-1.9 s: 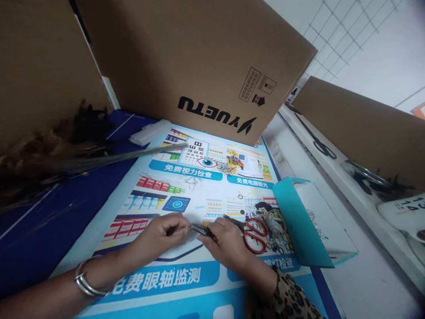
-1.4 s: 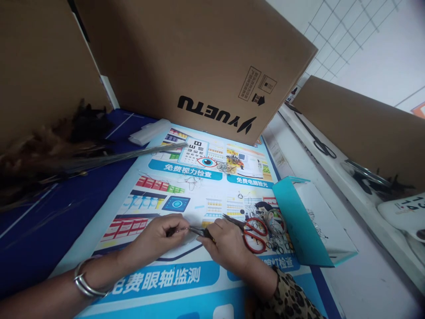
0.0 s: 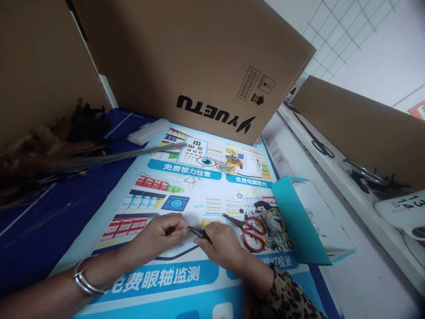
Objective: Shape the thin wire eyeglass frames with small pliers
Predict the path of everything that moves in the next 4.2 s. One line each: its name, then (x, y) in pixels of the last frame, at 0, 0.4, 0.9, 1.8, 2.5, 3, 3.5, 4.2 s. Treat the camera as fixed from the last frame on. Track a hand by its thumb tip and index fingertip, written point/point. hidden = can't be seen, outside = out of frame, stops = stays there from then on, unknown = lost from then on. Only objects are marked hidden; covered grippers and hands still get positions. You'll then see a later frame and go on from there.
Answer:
small black pliers: (201, 233) (205, 230) (201, 234) (212, 221) (201, 239) (202, 240) (198, 249) (196, 245)
thin wire eyeglass frame: (187, 231) (190, 233) (188, 233) (187, 223) (178, 212) (174, 202) (178, 206) (180, 205)
left hand: (186, 230)/(183, 237) (189, 229)/(180, 242) (189, 232)/(182, 242) (180, 216)/(181, 225) (176, 203)/(180, 208) (171, 193)/(173, 197) (177, 196)/(180, 201) (180, 196)/(181, 205)
right hand: (197, 240)/(206, 239) (200, 237)/(210, 242) (197, 243)/(207, 245) (206, 227)/(206, 237) (196, 251)/(208, 242) (199, 249)/(210, 240) (196, 263)/(208, 246) (194, 253)/(205, 244)

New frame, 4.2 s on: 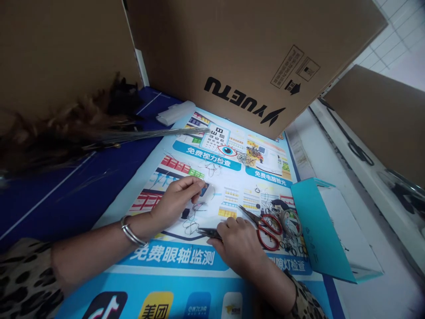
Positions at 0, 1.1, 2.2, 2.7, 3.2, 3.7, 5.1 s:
small black pliers: (212, 233) (212, 233) (217, 229) (221, 219) (220, 217) (224, 216) (219, 212)
thin wire eyeglass frame: (203, 191) (204, 192) (205, 192) (209, 198) (206, 193) stops
left hand: (204, 182)/(204, 192) (205, 183)/(204, 192) (204, 184)/(203, 193) (209, 190)/(207, 199) (205, 185)/(205, 196) (204, 183)/(203, 193) (207, 183)/(206, 192)
right hand: (211, 241)/(222, 234) (211, 242)/(222, 236) (214, 236)/(225, 236) (218, 223)/(226, 223) (217, 222)/(226, 223) (222, 221)/(228, 220) (220, 219)/(229, 217)

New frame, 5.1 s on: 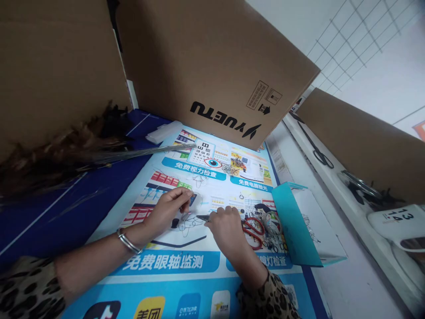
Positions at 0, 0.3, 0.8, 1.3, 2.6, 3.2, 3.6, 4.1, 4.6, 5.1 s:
small black pliers: (206, 218) (206, 217) (210, 217) (208, 215) (208, 210) stops
thin wire eyeglass frame: (192, 198) (192, 198) (192, 198) (192, 199) (198, 205) stops
left hand: (193, 192)/(193, 201) (193, 191)/(194, 198) (193, 192)/(193, 199) (192, 192)/(193, 199) (196, 201)/(199, 208) (197, 204)/(192, 214) (199, 203)/(197, 212) (199, 202)/(193, 215) stops
right hand: (207, 224)/(215, 222) (206, 224)/(215, 223) (208, 222)/(217, 220) (209, 221)/(217, 218) (209, 216)/(208, 226) (209, 217)/(209, 225) stops

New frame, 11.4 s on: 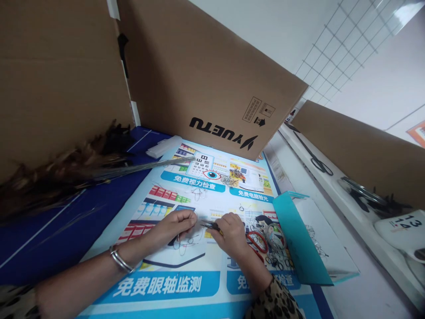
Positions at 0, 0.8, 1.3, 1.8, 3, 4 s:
right hand: (210, 229)/(217, 228) (206, 233)/(214, 231) (206, 233)/(216, 231) (205, 234)/(214, 233) (205, 234)/(212, 234) (203, 236)/(211, 235)

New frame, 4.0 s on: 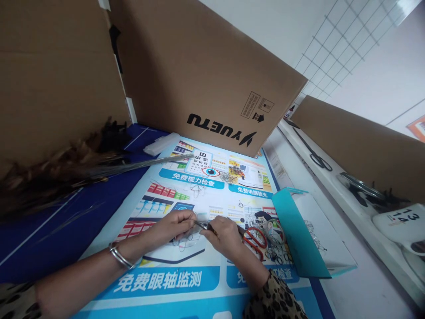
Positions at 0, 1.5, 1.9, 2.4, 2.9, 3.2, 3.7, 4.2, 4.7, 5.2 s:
small black pliers: (207, 226) (212, 220) (214, 217) (212, 220) (212, 222) (212, 221) (211, 222) stops
left hand: (197, 220)/(191, 229) (194, 211)/(190, 222) (194, 212)/(191, 223) (193, 210)/(192, 221) (195, 211)/(193, 222) (195, 213)/(193, 221) (196, 215)/(195, 221) (196, 216)/(194, 224) (197, 218)/(195, 223) (194, 215)/(191, 221)
right hand: (202, 232)/(210, 231) (201, 228)/(212, 228) (208, 222)/(212, 228) (209, 226)/(217, 231) (209, 227)/(216, 229) (209, 226)/(215, 227) (209, 227)/(216, 228) (209, 227)/(217, 229) (208, 230)/(217, 231) (207, 230)/(216, 234)

